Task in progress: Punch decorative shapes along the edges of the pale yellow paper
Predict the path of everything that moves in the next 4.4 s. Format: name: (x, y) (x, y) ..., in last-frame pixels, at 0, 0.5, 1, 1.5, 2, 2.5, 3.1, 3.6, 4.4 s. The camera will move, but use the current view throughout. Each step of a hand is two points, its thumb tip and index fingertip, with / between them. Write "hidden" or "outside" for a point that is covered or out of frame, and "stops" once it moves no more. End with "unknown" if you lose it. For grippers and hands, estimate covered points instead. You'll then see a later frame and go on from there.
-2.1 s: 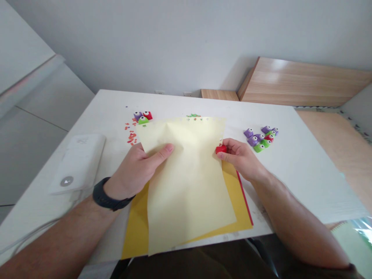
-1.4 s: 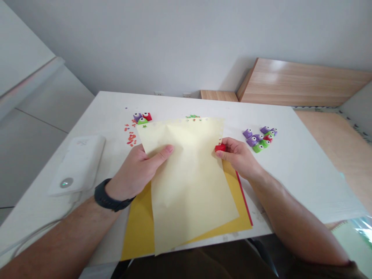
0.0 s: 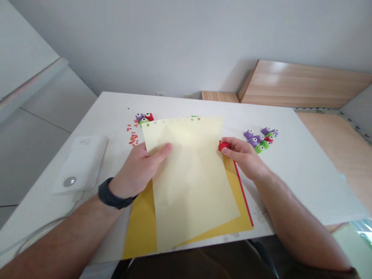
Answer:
small red craft punch: (224, 146) (224, 146) (226, 143) (230, 145) (232, 147) (232, 147) (229, 143) (230, 142) (224, 144)
left hand: (176, 145)/(178, 137) (175, 146)/(177, 137) (175, 144)/(175, 137) (173, 145)/(174, 136) (173, 145)/(175, 136) (172, 144)/(174, 135) (169, 144)/(171, 134) (172, 144)/(172, 135) (171, 145)/(173, 137)
right hand: (222, 150)/(220, 142) (222, 150)/(220, 142) (224, 147)/(222, 139) (230, 145)/(224, 142) (222, 147)/(221, 144) (223, 145)/(222, 147) (223, 141)/(218, 138) (229, 140)/(222, 136) (223, 146)/(221, 139)

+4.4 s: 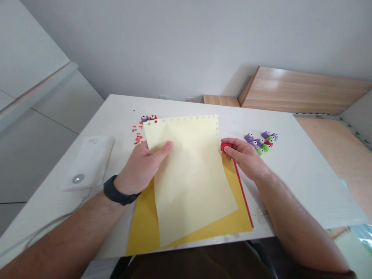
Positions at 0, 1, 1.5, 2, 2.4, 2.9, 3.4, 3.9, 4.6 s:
small red craft punch: (226, 146) (225, 148) (224, 150) (222, 151) stops
right hand: (225, 148)/(222, 142) (225, 147)/(221, 143) (223, 151)/(220, 143) (218, 158)/(219, 149) (221, 156)/(220, 148) (223, 154)/(221, 147) (221, 155)/(219, 147) (219, 157)/(218, 149) (218, 157)/(218, 149)

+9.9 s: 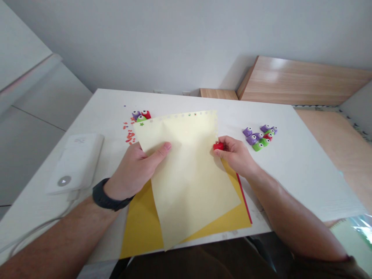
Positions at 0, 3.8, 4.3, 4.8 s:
pale yellow paper sheet: (188, 173) (170, 188) (168, 189) (182, 171)
small red craft punch: (219, 146) (208, 155) (207, 155) (219, 145)
right hand: (213, 152)/(214, 147) (202, 161)/(204, 157) (202, 162)/(204, 157) (215, 147)/(215, 142)

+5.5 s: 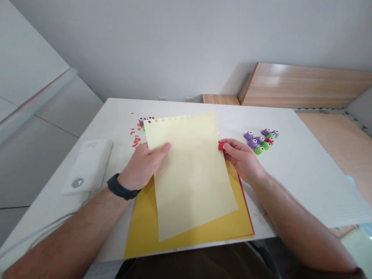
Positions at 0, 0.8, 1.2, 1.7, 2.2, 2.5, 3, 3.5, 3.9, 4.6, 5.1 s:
small red craft punch: (223, 146) (222, 148) (223, 148) (224, 147) (229, 149) (230, 147) (233, 150) (233, 150) (234, 148) (245, 144) (262, 157)
left hand: (175, 145)/(176, 137) (174, 146)/(173, 137) (172, 144)/(172, 137) (171, 145)/(171, 136) (171, 145)/(171, 135) (172, 144)/(172, 137) (171, 144)/(171, 139) (171, 144)/(171, 136) (167, 143)/(167, 138) stops
right hand: (223, 145)/(221, 145) (222, 148)/(220, 145) (221, 150)/(220, 145) (223, 147)/(221, 142) (230, 145)/(225, 145) (225, 146)/(221, 145) (222, 148)/(222, 151) (222, 148)/(222, 152) (226, 144)/(224, 146) (240, 146)/(241, 139) (256, 159)/(256, 154)

